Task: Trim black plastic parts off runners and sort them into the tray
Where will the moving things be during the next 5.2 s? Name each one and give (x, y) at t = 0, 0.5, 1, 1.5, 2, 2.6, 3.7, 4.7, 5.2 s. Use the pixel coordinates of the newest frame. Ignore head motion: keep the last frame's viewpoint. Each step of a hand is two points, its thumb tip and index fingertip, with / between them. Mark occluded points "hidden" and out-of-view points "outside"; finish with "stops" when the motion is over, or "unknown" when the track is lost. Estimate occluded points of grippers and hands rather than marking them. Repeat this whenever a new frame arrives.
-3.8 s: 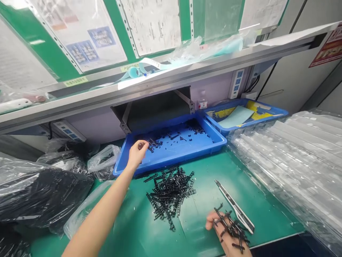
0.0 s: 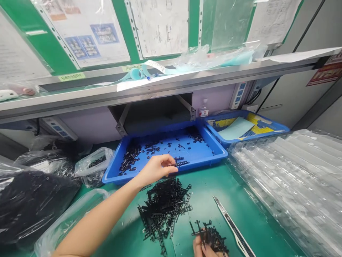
black and silver utility knife: (235, 228) (235, 228) (235, 228) (235, 228) (235, 228) (235, 228) (235, 228) outside outside
black plastic strip part: (181, 163) (174, 188) (165, 222) outside outside outside outside outside outside
left hand: (177, 169)/(174, 168) (154, 201)/(155, 203) unknown

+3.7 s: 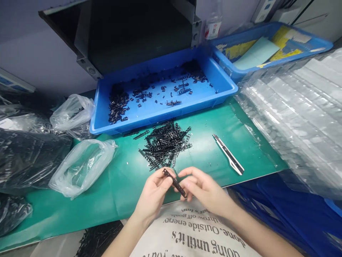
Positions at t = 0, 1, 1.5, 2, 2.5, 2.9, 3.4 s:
black and silver utility knife: (229, 155) (194, 181) (187, 192) (187, 194) (185, 198) (185, 195) (202, 172)
black plastic strip part: (175, 183) (178, 193) (178, 195) (178, 199) (177, 199) (177, 198) hidden
left hand: (172, 178)/(174, 180) (178, 179)/(178, 188) (177, 182)/(177, 192) (176, 184)/(177, 195) (175, 184)/(177, 194) (176, 184)/(178, 194) (156, 152)/(152, 157)
right hand: (186, 177)/(182, 174) (188, 185)/(181, 181) (173, 235)/(191, 196) (170, 243)/(190, 201) (175, 244)/(189, 202) (174, 240)/(189, 200) (190, 182)/(199, 176)

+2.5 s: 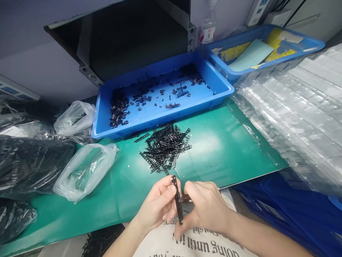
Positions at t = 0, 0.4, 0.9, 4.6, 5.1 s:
black and silver utility knife: (186, 198) (186, 196) (202, 173) (231, 160) (231, 160)
left hand: (175, 185)/(177, 195) (176, 184)/(178, 195) (156, 154)/(152, 159) (180, 106)/(178, 104) unknown
right hand: (175, 242)/(190, 203) (174, 239)/(189, 200) (189, 182)/(199, 177) unknown

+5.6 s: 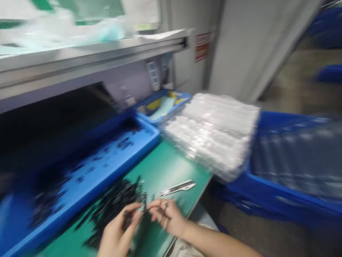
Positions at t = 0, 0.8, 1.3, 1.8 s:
bunch of black plastic runners: (163, 213) (160, 215) (163, 209) (164, 205)
left hand: (136, 214)/(137, 215) (134, 217)/(141, 222) (114, 139)/(116, 143) (115, 135)/(114, 136)
right hand: (149, 212)/(143, 215) (149, 209)/(150, 222) (151, 208)/(153, 216) (151, 211)/(153, 220)

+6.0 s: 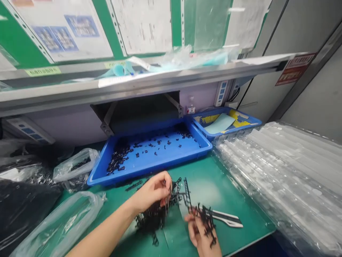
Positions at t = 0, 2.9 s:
bunch of black plastic runners: (206, 221) outside
left hand: (170, 187)/(165, 185) (150, 195)/(150, 187)
right hand: (194, 214)/(185, 210) outside

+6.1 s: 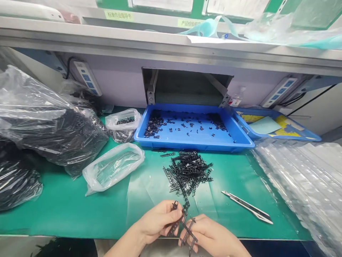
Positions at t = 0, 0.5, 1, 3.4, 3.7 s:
black plastic runner with parts: (185, 227) (173, 167) hidden hidden hidden
left hand: (185, 212)/(178, 220) (178, 165)/(178, 164) (181, 179)/(179, 167) (169, 165)/(170, 160) (191, 126)/(193, 127)
right hand: (186, 230)/(185, 254) (167, 176)/(159, 187) (172, 204)/(165, 201) unknown

